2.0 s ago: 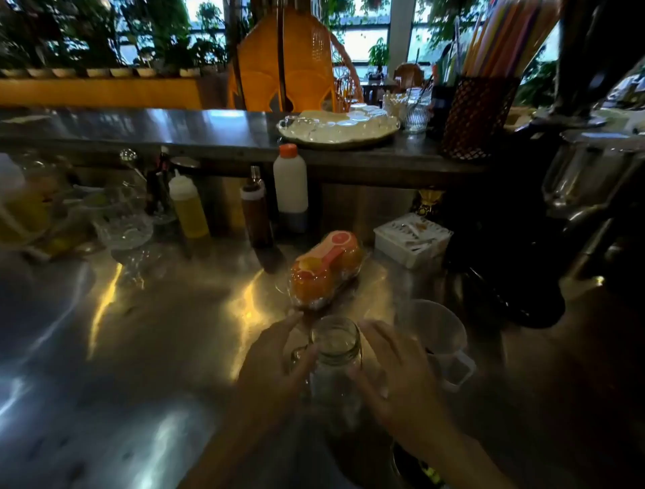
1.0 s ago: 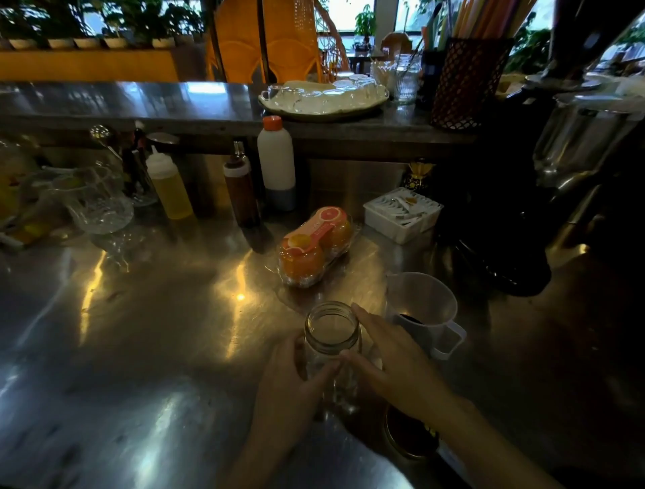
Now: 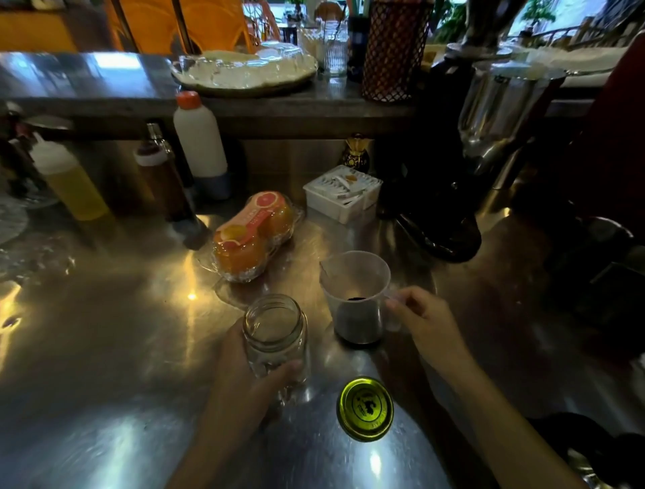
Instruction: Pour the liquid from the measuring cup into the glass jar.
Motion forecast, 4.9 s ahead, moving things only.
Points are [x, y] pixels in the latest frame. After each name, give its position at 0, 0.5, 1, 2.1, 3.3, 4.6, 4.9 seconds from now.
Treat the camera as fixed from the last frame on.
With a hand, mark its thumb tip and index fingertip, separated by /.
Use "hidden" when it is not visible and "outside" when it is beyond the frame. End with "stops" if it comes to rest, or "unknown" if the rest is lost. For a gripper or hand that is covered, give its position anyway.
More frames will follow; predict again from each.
clear glass jar: [276, 341] [278, 338] [311, 341] [313, 347] [317, 349] [316, 351] [317, 357]
translucent plastic measuring cup: [357, 296] [388, 284] [356, 258] [307, 316] [274, 309] [251, 320] [244, 332]
left hand: [304, 371]/[276, 325] [316, 355]/[278, 313] [339, 370]/[319, 308] [334, 371]/[313, 309] [330, 373]/[307, 310] stops
right hand: [386, 302]/[386, 306] [425, 254]/[415, 257] [388, 211]/[374, 212] [295, 283]/[305, 263] [291, 305]/[292, 281] [292, 321]/[300, 295] [299, 329]/[308, 309]

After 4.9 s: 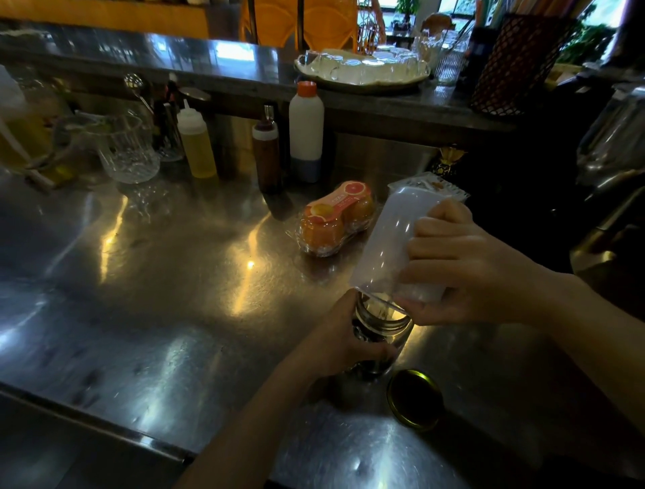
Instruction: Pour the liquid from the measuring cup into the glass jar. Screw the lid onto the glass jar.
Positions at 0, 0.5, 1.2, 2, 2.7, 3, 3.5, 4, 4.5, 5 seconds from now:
translucent plastic measuring cup: [397, 247] [408, 248] [462, 286] [475, 303] [499, 299] stops
gold metal jar lid: [415, 399] [415, 399] [415, 399] [415, 399] [415, 399] [439, 387] [409, 299] [387, 300] [386, 300] [383, 305]
left hand: [391, 351]/[380, 293] [389, 354]/[379, 297] [398, 354]/[379, 289] [372, 346]/[374, 286] [375, 347]/[377, 289] [382, 352]/[373, 287] [384, 350]/[375, 285] [381, 352]/[373, 289] stops
right hand: [389, 292]/[398, 278] [396, 298]/[406, 286] [499, 272]/[494, 285] [500, 305]/[494, 303] [396, 426]/[410, 364] [420, 407]/[430, 353] [396, 325]/[399, 275] [380, 326]/[366, 270] [372, 331]/[363, 271] [374, 329]/[349, 287]

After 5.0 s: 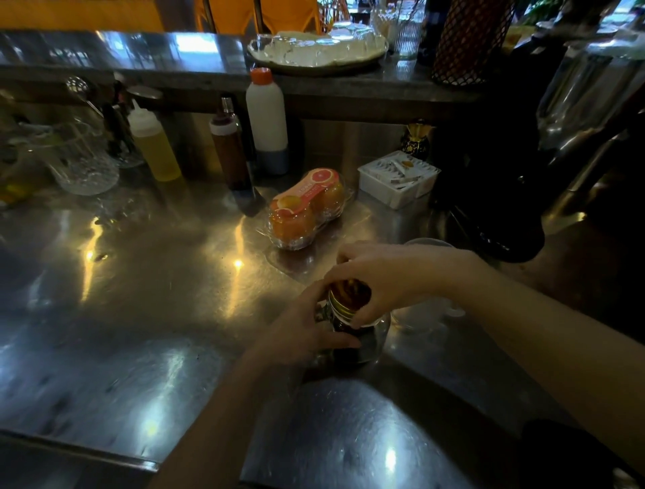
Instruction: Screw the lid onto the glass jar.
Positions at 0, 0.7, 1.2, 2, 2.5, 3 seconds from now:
left hand: [355, 343]/[349, 279] [354, 343]/[348, 278] [355, 342]/[350, 277] [345, 346]/[353, 289] [379, 340]/[352, 285] [379, 350]/[355, 291]
right hand: [345, 320]/[317, 279] [359, 322]/[315, 283] [354, 328]/[321, 274] [345, 324]/[320, 277] [328, 307]/[348, 271] [336, 323]/[339, 281]

